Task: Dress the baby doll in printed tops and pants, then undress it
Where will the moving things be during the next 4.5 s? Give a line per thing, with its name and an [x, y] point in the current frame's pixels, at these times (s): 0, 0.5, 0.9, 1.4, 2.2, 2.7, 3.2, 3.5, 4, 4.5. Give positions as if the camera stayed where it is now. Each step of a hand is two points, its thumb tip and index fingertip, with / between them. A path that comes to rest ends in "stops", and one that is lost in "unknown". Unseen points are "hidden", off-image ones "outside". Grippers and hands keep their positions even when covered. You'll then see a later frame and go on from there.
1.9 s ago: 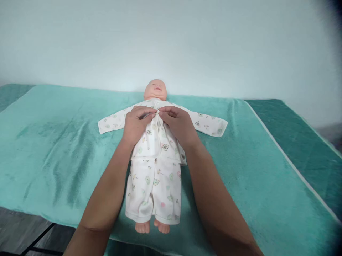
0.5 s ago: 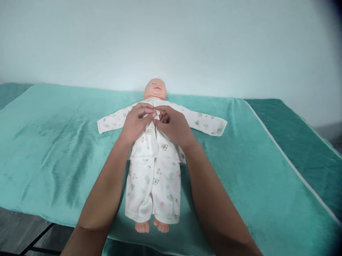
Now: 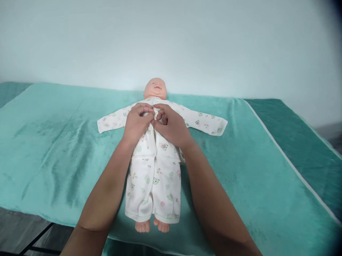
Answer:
left hand: [153, 114]/[155, 115] [150, 114]/[151, 108] [154, 125]/[155, 127] [158, 130]/[156, 133] [158, 129]/[157, 131] [160, 127]/[156, 129] [159, 128]/[154, 131] stops
right hand: [154, 122]/[152, 109] [155, 123]/[157, 108] [158, 131]/[160, 132] [162, 130]/[165, 135] [162, 126]/[164, 129] [160, 125]/[162, 130] [159, 128]/[161, 132] [158, 131]/[160, 129] stops

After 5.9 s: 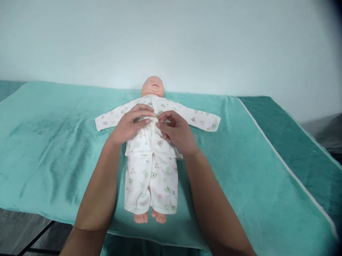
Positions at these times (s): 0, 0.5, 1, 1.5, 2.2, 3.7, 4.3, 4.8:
white printed baby top: [153, 129] [154, 129] [153, 129] [153, 129] [153, 123] [152, 123] [153, 132] [153, 132]
left hand: [152, 120]/[157, 118] [151, 116]/[159, 111] [154, 106]/[155, 96] [151, 107]/[153, 98] [103, 127]/[96, 117] [98, 129]/[99, 121] [142, 223]/[136, 199] [145, 210]/[142, 200]
right hand: [156, 124]/[160, 120] [163, 118]/[166, 115] [153, 115]/[154, 103] [155, 101]/[148, 99] [205, 127]/[208, 121] [180, 132]/[175, 126] [160, 216]/[159, 210] [146, 200]/[149, 199]

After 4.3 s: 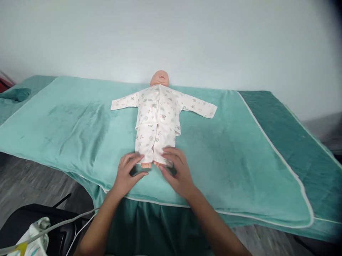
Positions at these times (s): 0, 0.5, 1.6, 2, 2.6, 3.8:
left hand: [147, 172]/[144, 156] [150, 164]/[148, 155] [143, 166]/[144, 160] [146, 164]/[149, 161] [158, 163]/[160, 156] [147, 165]/[147, 159]
right hand: [161, 164]/[160, 157] [151, 159]/[153, 157] [165, 167]/[165, 161] [161, 166]/[164, 158] [165, 164]/[167, 164] [172, 172]/[169, 172]

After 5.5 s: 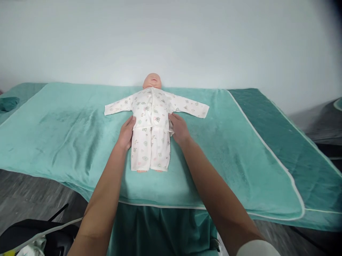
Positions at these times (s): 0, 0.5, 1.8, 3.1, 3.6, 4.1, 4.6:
crumpled white baby clothes with teal print: [31, 248] [31, 248] [31, 248] [31, 248] outside outside [149, 145]
left hand: [136, 117]/[137, 114] [139, 113]/[141, 111] [135, 132]/[135, 124] unknown
right hand: [167, 114]/[166, 116] [169, 111]/[163, 109] [169, 132]/[172, 120] [198, 159]/[203, 146] [209, 158]/[214, 146] [182, 177]/[178, 167] [133, 175]/[148, 131]

